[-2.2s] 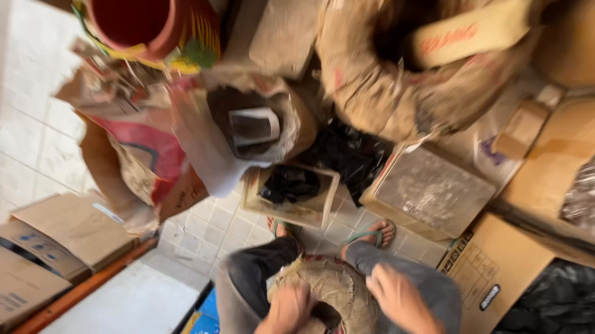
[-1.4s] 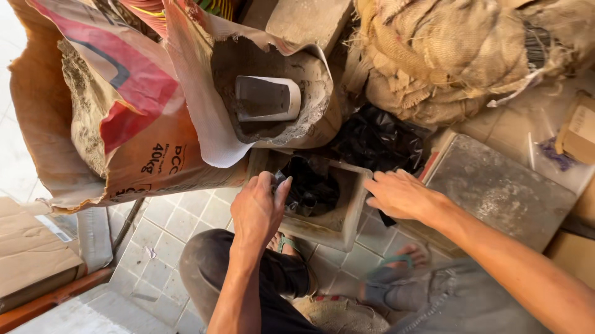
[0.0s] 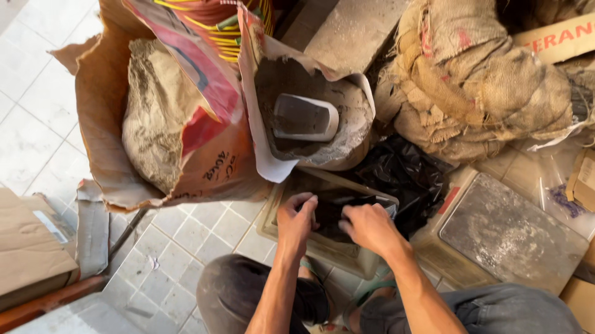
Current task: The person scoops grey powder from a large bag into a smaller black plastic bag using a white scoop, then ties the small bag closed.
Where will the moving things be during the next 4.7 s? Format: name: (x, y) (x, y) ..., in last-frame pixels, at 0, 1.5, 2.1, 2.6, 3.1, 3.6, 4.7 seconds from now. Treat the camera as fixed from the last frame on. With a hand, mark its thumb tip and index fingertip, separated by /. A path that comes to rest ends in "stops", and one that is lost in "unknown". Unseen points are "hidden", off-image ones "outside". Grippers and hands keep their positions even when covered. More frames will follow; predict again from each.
white plastic scoop: (305, 118) (364, 99) (323, 121) (314, 125) (314, 132) (353, 143) (361, 212)
small black plastic bag: (342, 213) (347, 204) (341, 200) (343, 202) (336, 208) (345, 208) (346, 212)
left hand: (317, 199)/(314, 196) (313, 179)/(314, 180) (306, 174)/(303, 177) (317, 174)/(315, 174) (297, 190)/(294, 191) (290, 186)/(289, 176) (302, 184)/(303, 178)
right hand: (343, 220)/(347, 223) (350, 95)/(367, 81) (318, 117)/(332, 105) (314, 116)/(329, 109) (327, 124)/(336, 117) (372, 144)/(383, 140) (364, 217)/(379, 213)

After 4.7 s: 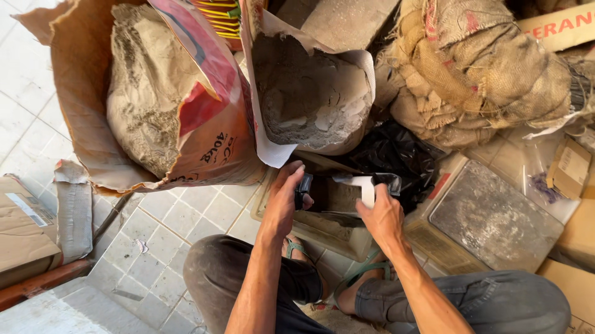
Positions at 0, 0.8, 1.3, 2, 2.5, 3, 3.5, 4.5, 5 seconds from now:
white plastic scoop: (353, 197) (350, 197) (352, 193) (349, 191) (358, 186) (369, 85) (352, 81) (318, 107) (303, 114)
small black plastic bag: (342, 197) (340, 197) (338, 193) (340, 200) (334, 195) (347, 188) (348, 190) (335, 188) (332, 185)
left hand: (300, 168)/(300, 162) (305, 168)/(304, 164) (307, 169)/(305, 167) (309, 168)/(307, 167) (307, 166)/(307, 168) (297, 166)/(304, 174) (305, 165)/(311, 180) (307, 157)/(309, 162) (303, 158)/(307, 176)
right hand: (359, 202)/(374, 198) (360, 202)/(373, 197) (359, 202)/(372, 197) (351, 207)/(364, 201) (362, 210)/(378, 201) (375, 93)/(394, 83) (356, 86)/(370, 65) (320, 103)/(333, 97) (315, 104)/(324, 101)

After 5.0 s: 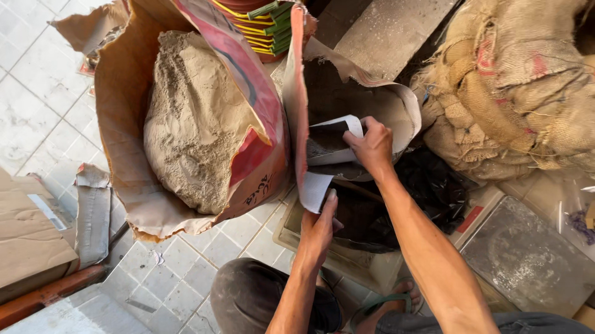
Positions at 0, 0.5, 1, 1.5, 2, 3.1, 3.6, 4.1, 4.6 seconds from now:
white plastic scoop: (335, 140) (374, 140) (377, 220) (391, 219) (354, 126) (340, 139) stops
small black plastic bag: (364, 221) (373, 224) (367, 232) (366, 233) (378, 233) outside outside outside outside
left hand: (336, 191)/(337, 208) (325, 198)/(329, 202) (326, 203)/(327, 194) (328, 203)/(328, 194) (355, 200)/(353, 197) outside outside outside outside/(590, 268)
right hand: (348, 132)/(358, 128) (403, 144)/(409, 140) (400, 228)/(413, 223) (391, 242)/(405, 234) (380, 136)/(401, 129) outside outside outside outside

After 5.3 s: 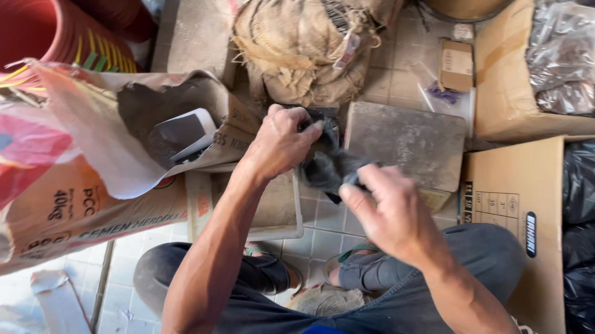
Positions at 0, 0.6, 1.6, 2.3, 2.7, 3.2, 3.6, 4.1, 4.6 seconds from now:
small black plastic bag: (327, 162) (235, 200) (201, 219) (236, 203) (240, 198) (244, 192) (249, 199) (244, 201) (235, 203)
left hand: (322, 126)/(311, 130) (234, 195)/(243, 207) (209, 187)/(198, 221) (234, 200)/(232, 202) (235, 199)/(228, 198) (230, 189)/(228, 190) (220, 191)/(223, 191) (229, 189)/(229, 182) (241, 201)/(239, 183)
right hand: (346, 191)/(359, 195) (217, 229)/(227, 229) (212, 193)/(217, 199) (239, 190)/(240, 193) (232, 206)/(231, 201) (241, 214)/(251, 216) (277, 227)/(283, 225) (270, 226)/(278, 219) (239, 197)/(240, 191)

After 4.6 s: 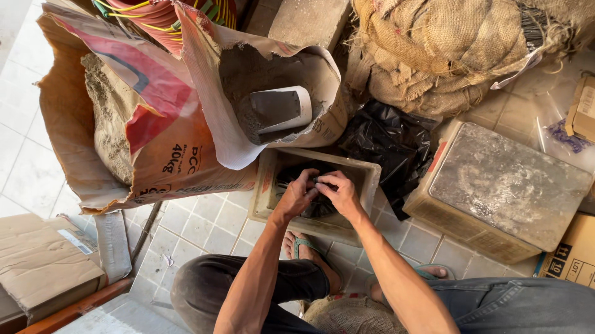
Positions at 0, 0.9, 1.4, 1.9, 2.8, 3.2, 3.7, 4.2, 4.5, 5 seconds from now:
small black plastic bag: (310, 190) (308, 190) (315, 190) (374, 211) outside outside outside outside hidden hidden
small black plastic bag: hidden hidden hidden hidden hidden hidden hidden hidden (417, 162) (401, 144)
left hand: (316, 190)/(319, 172) (280, 188)/(274, 194) (320, 190)/(315, 195) (336, 175)/(326, 169) outside outside outside outside (436, 205)/(423, 197) (390, 187)/(383, 184)
right hand: (315, 185)/(316, 179) (335, 184)/(335, 182) (313, 198)/(311, 198) (382, 212)/(381, 232) outside outside outside outside (432, 188)/(432, 180) (411, 159)/(412, 157)

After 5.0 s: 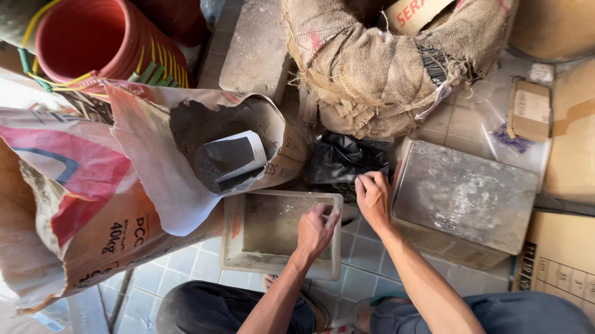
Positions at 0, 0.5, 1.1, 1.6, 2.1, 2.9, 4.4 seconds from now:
small black plastic bag: (346, 167) (353, 170) (383, 183) (312, 193) (289, 209) (289, 225) (308, 244)
small black plastic bag: hidden hidden (398, 156) (359, 206) (356, 225) stops
left hand: (337, 212)/(332, 210) (355, 175)/(356, 183) (362, 171)/(329, 163) (316, 206)/(322, 197) (264, 201)/(268, 204) (291, 236)/(292, 246) (306, 250)/(289, 220)
right hand: (357, 180)/(358, 178) (375, 187)/(375, 186) (467, 172)/(469, 179) (349, 186)/(341, 183) (322, 234)/(328, 226) (300, 245)/(300, 223) (311, 225)/(310, 220)

